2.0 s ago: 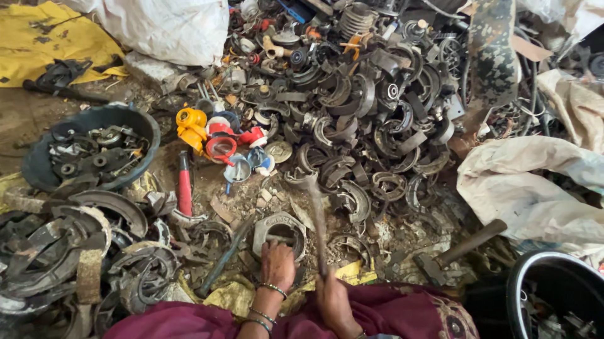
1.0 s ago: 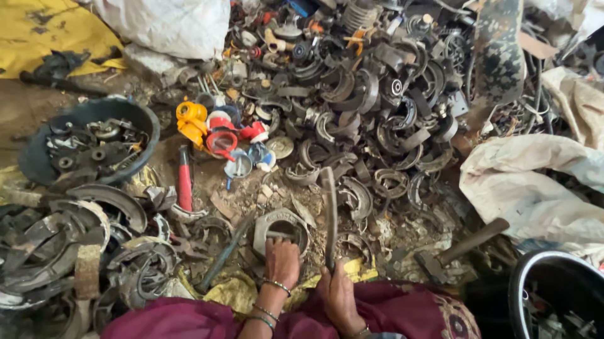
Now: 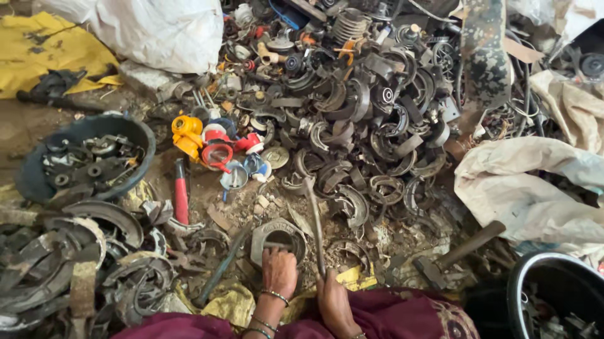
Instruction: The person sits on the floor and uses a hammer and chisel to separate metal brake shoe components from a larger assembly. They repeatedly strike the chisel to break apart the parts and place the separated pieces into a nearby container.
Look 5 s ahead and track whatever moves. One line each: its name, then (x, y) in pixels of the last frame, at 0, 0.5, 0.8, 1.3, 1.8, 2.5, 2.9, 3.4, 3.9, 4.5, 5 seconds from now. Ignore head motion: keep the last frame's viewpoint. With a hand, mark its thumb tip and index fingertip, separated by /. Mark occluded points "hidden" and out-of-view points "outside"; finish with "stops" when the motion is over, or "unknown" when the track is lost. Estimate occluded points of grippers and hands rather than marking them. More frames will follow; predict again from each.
long curved metal chopping blade: (316, 229) (327, 224) (320, 224) (334, 227) (324, 224) (299, 239) (311, 236) (319, 241) (320, 236) (351, 251) (358, 249)
left hand: (292, 260)/(292, 258) (294, 257)/(293, 261) (291, 257)/(290, 261) (292, 261)/(289, 261) (286, 261)/(277, 252) (279, 254)/(277, 246) (274, 260)/(274, 245) (267, 257)/(272, 246) (268, 259)/(270, 252) (269, 267)/(269, 260) (264, 263)/(265, 265)
right hand: (319, 274)/(325, 273) (321, 278)/(330, 269) (319, 275)/(328, 269) (322, 277)/(327, 275) (319, 273)/(324, 272) (308, 285)/(314, 284) (314, 286)/(320, 280) (317, 298)/(323, 289) (319, 294)/(327, 286) (321, 297)/(328, 289) (332, 298)/(332, 286)

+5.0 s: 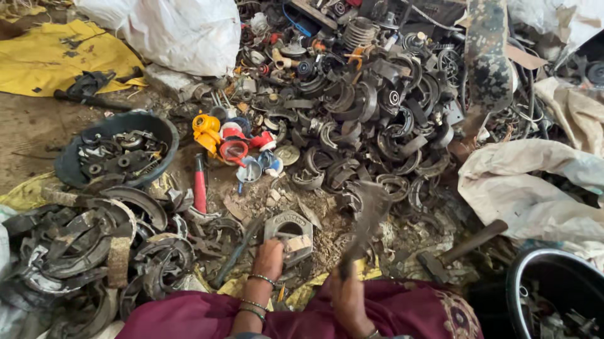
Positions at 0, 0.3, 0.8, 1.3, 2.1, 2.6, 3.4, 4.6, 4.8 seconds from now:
long curved metal chopping blade: (363, 234) (335, 221) (323, 218) (337, 225) (314, 240) (335, 231) (311, 239) (371, 226) (308, 236)
right hand: (339, 278)/(339, 267) (333, 278)/(341, 273) (327, 280)/(333, 272) (334, 285)/(340, 275) (323, 282)/(332, 274) (332, 279)/(339, 275) (317, 279)/(323, 275) (340, 268)/(339, 266) (316, 278)/(323, 276)

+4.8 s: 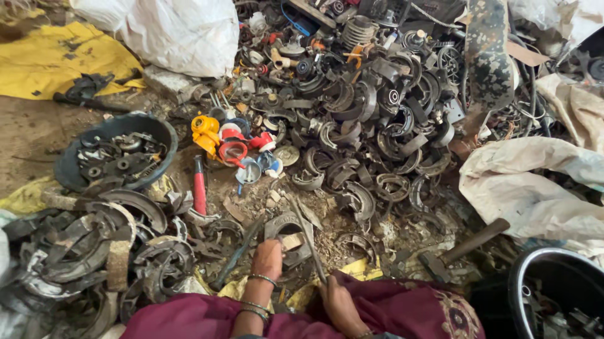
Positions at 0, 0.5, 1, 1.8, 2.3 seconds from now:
long curved metal chopping blade: (309, 240) (400, 238) (377, 246) (352, 275) (352, 275)
brake shoe with tan lining: (291, 243) (283, 217) (59, 241) hidden hidden
dark curved brake shoe: (358, 241) (358, 241) (358, 241) (350, 215) (338, 207)
left hand: (276, 251)/(276, 253) (284, 231)/(274, 228) (100, 224)/(85, 226) (299, 243)/(292, 230) (299, 250)/(292, 235)
right hand: (317, 282)/(325, 281) (353, 256)/(354, 262) (339, 253)/(346, 251) (356, 244)/(362, 238) (347, 251)/(355, 237)

